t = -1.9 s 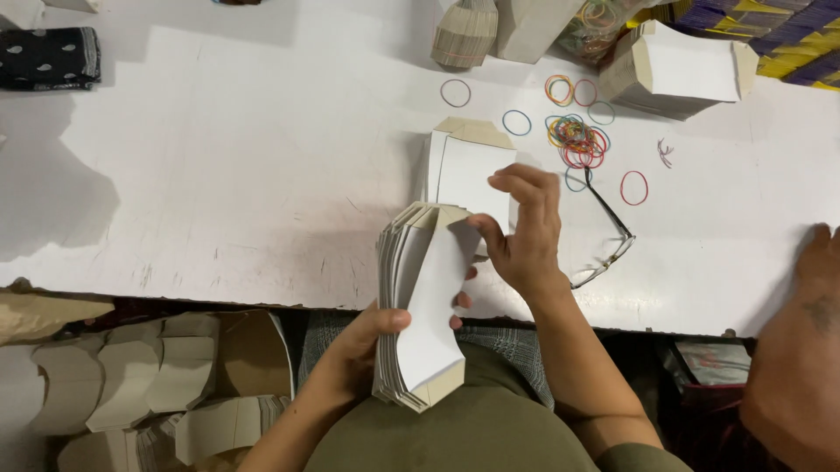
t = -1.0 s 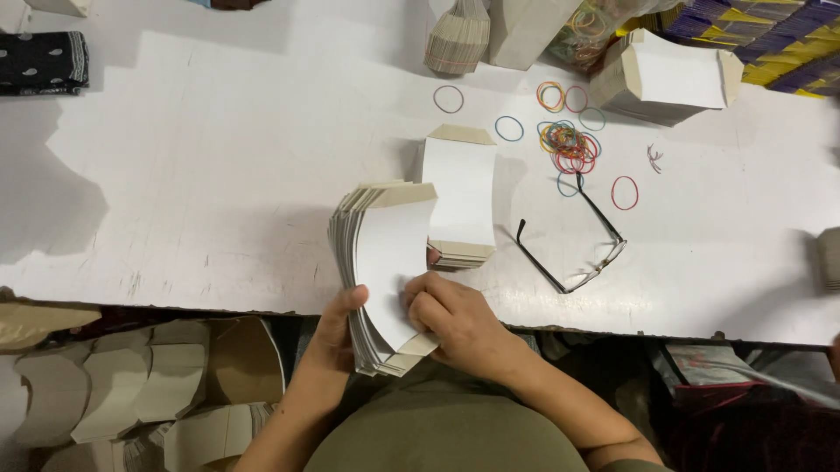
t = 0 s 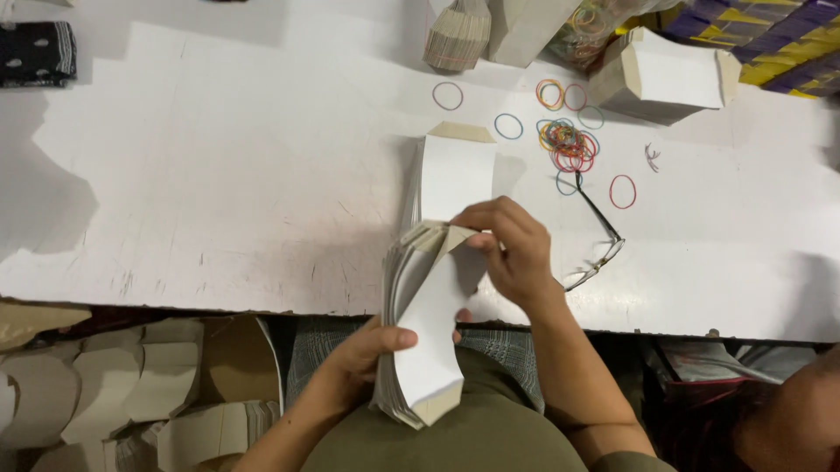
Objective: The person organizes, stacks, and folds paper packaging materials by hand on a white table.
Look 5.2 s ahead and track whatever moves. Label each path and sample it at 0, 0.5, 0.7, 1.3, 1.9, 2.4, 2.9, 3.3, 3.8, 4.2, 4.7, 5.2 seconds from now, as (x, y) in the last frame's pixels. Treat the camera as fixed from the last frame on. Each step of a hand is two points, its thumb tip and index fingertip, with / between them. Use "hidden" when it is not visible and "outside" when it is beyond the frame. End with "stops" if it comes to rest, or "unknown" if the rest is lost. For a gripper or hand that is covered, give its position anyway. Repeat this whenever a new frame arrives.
stack of white paper sleeves with tan flaps: (425, 321) (356, 271) (372, 273) (345, 279) (426, 320) (344, 266) (419, 312) (345, 266) (419, 306) (348, 268) (403, 295) (433, 329)
left hand: (411, 337)/(449, 297) (346, 281)/(379, 230) (363, 278)/(388, 257) (345, 294)/(373, 227) (411, 346)/(451, 289) (331, 283)/(364, 217) (409, 341)/(442, 287) (344, 278)/(356, 216) (414, 343)/(442, 285) (333, 285)/(360, 220) (395, 318)/(429, 284) (430, 357)/(456, 316)
right hand: (457, 237)/(461, 219) (442, 263)/(456, 251) (397, 369)/(414, 344) (453, 264)/(454, 243) (456, 235)/(495, 194) (431, 293)/(455, 287) (469, 233)/(494, 201) (442, 282)/(466, 278) (466, 234)/(502, 200) (439, 292)/(466, 288) (418, 351)/(411, 341) (462, 299)/(459, 257)

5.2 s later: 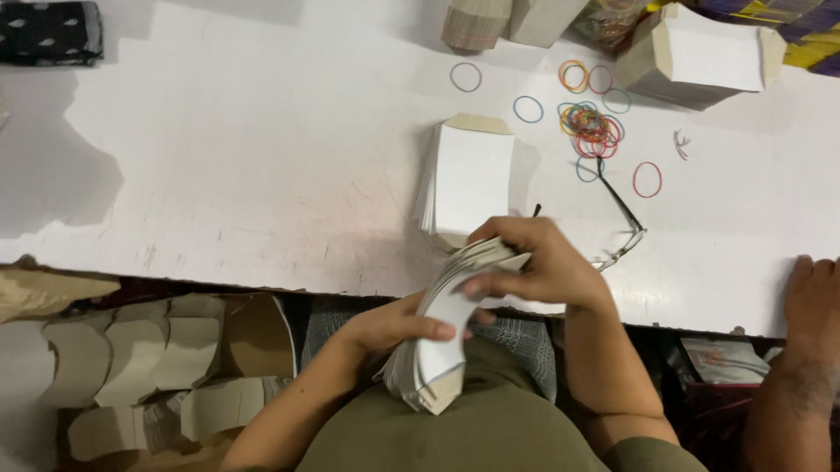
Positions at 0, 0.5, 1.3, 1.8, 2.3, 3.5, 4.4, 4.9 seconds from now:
stack of white paper sleeves with tan flaps: (444, 319) (426, 307) (398, 354) (326, 232) (335, 225) (344, 232) (334, 237) (313, 249)
left hand: (440, 346)/(469, 306) (377, 312)/(375, 283) (337, 333)/(357, 300) (302, 280)/(250, 192) (319, 273)/(238, 193) (318, 270)/(295, 169) (320, 252)/(287, 238) (320, 261)/(295, 245)
right hand: (474, 290)/(472, 247) (488, 270)/(478, 244) (449, 341)/(424, 328) (368, 282)/(400, 182) (375, 263)/(413, 174) (388, 259)/(406, 207) (376, 259)/(392, 220) (331, 251)/(332, 219)

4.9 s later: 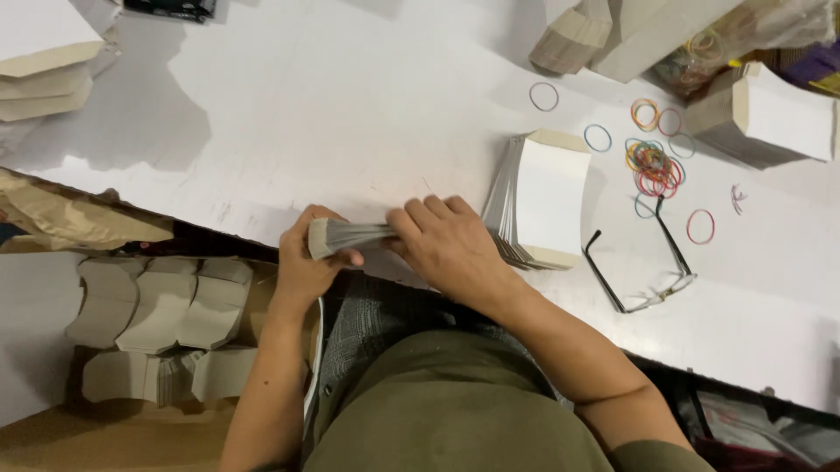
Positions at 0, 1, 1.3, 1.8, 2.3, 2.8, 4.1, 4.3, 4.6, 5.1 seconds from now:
stack of white paper sleeves with tan flaps: (374, 236) (386, 202) (395, 169) (425, 164) stops
fanned bunch of white paper sleeves with tan flaps: hidden hidden hidden (498, 188) (516, 261) (464, 218) (483, 241) (521, 308) (479, 261) (517, 292)
left hand: (370, 249)/(348, 230) (411, 129)/(372, 144) (441, 131)/(421, 117) (481, 177)/(502, 161) (529, 278)/(529, 209) (450, 224)/(483, 191) (492, 269)/(501, 224) (530, 342)/(535, 283) (482, 306)/(498, 241) (525, 336)/(530, 280)
right hand: (390, 240)/(398, 209) (445, 262)/(455, 219) (535, 265)/(533, 238) (477, 287)/(500, 277) (568, 194)/(601, 182) (523, 282)/(535, 258) (474, 331)/(511, 323) (572, 247)/(604, 242) (531, 289)/(551, 274) (522, 286)/(563, 257)

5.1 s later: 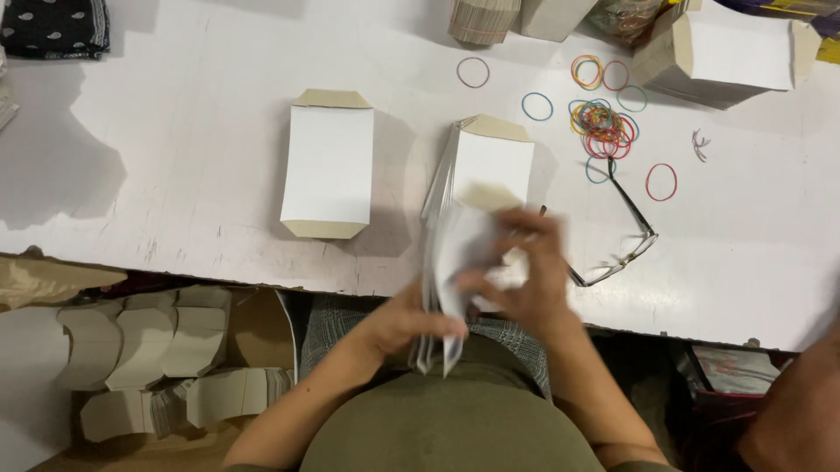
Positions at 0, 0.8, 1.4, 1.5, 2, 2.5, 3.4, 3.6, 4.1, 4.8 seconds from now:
fanned bunch of white paper sleeves with tan flaps: (457, 278) (453, 280) (381, 238) (397, 243) (423, 268) (429, 261) (391, 235) (452, 285) (372, 226) (393, 241)
left hand: (458, 326)/(478, 262) (451, 332)/(474, 277) (404, 297)/(414, 206) (418, 296)/(432, 222) (428, 324)/(447, 238) (442, 296)/(454, 240) (406, 269)/(428, 235) (460, 334)/(473, 261) (395, 273)/(404, 202) (414, 315)/(434, 222)
right hand: (459, 272)/(495, 236) (467, 266)/(502, 234) (456, 299)/(485, 291) (433, 337)/(470, 317) (485, 243)/(505, 207) (442, 328)/(464, 291) (447, 302)/(477, 296) (458, 276)/(495, 238) (462, 277)/(481, 264) (475, 280)/(478, 244)

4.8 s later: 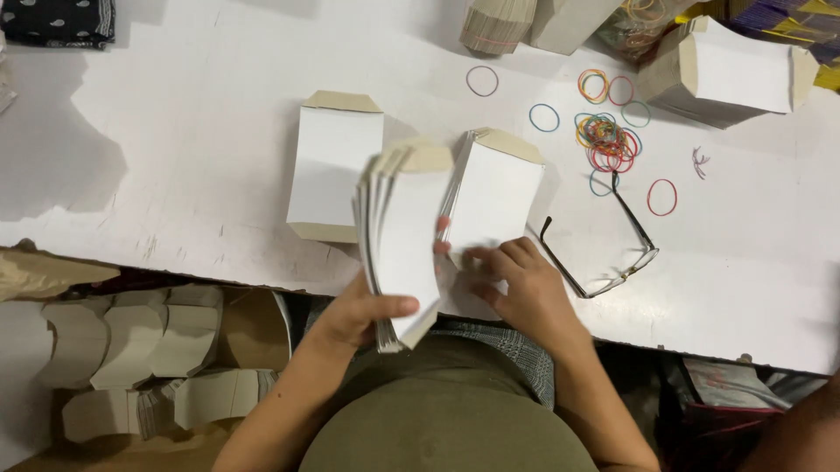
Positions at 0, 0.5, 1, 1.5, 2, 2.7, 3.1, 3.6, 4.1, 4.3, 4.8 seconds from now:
fanned bunch of white paper sleeves with tan flaps: (400, 243) (418, 240) (471, 294) (486, 245) (469, 259) stops
left hand: (421, 317)/(441, 225) (418, 284)/(442, 227) (456, 357)/(494, 281) (477, 370)/(492, 247) unknown
right hand: (478, 284)/(483, 249) (442, 325)/(457, 308) (514, 220)/(551, 196) (532, 231)/(522, 221) (535, 227)/(526, 218) (544, 227)/(532, 217) (543, 230)/(530, 220) (542, 229)/(528, 215) (542, 225)/(530, 215) (537, 223)/(525, 212) (541, 218)/(528, 208)

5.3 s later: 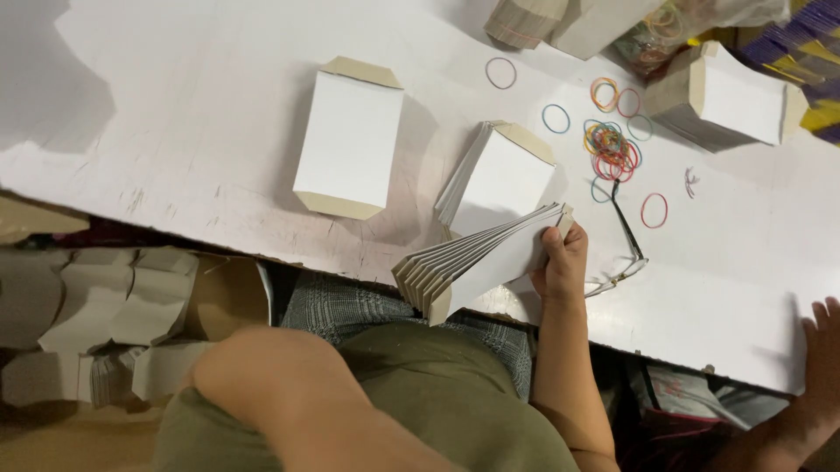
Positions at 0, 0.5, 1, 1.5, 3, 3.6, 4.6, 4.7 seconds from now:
fanned bunch of white paper sleeves with tan flaps: (480, 262) (476, 265) (500, 291) (470, 312) (160, 195) (181, 198) (213, 177) (308, 211)
tall stack of brown cardboard blanks: hidden hidden (752, 307) (752, 307) (712, 276) outside (479, 5) (479, 5)
left hand: (344, 313)/(362, 303) (535, 336)/(535, 317) (502, 268)/(511, 274) (467, 311)/(503, 294) (102, 218)/(168, 143) (122, 192)/(198, 144) (224, 221)/(293, 152) (301, 237)/(357, 176)
right hand: (551, 232)/(537, 224) (548, 236)/(534, 226) (562, 259)/(546, 252) (501, 266)/(519, 242) (722, 269)/(791, 222) outside (469, 275)/(484, 247) (468, 283)/(490, 268)

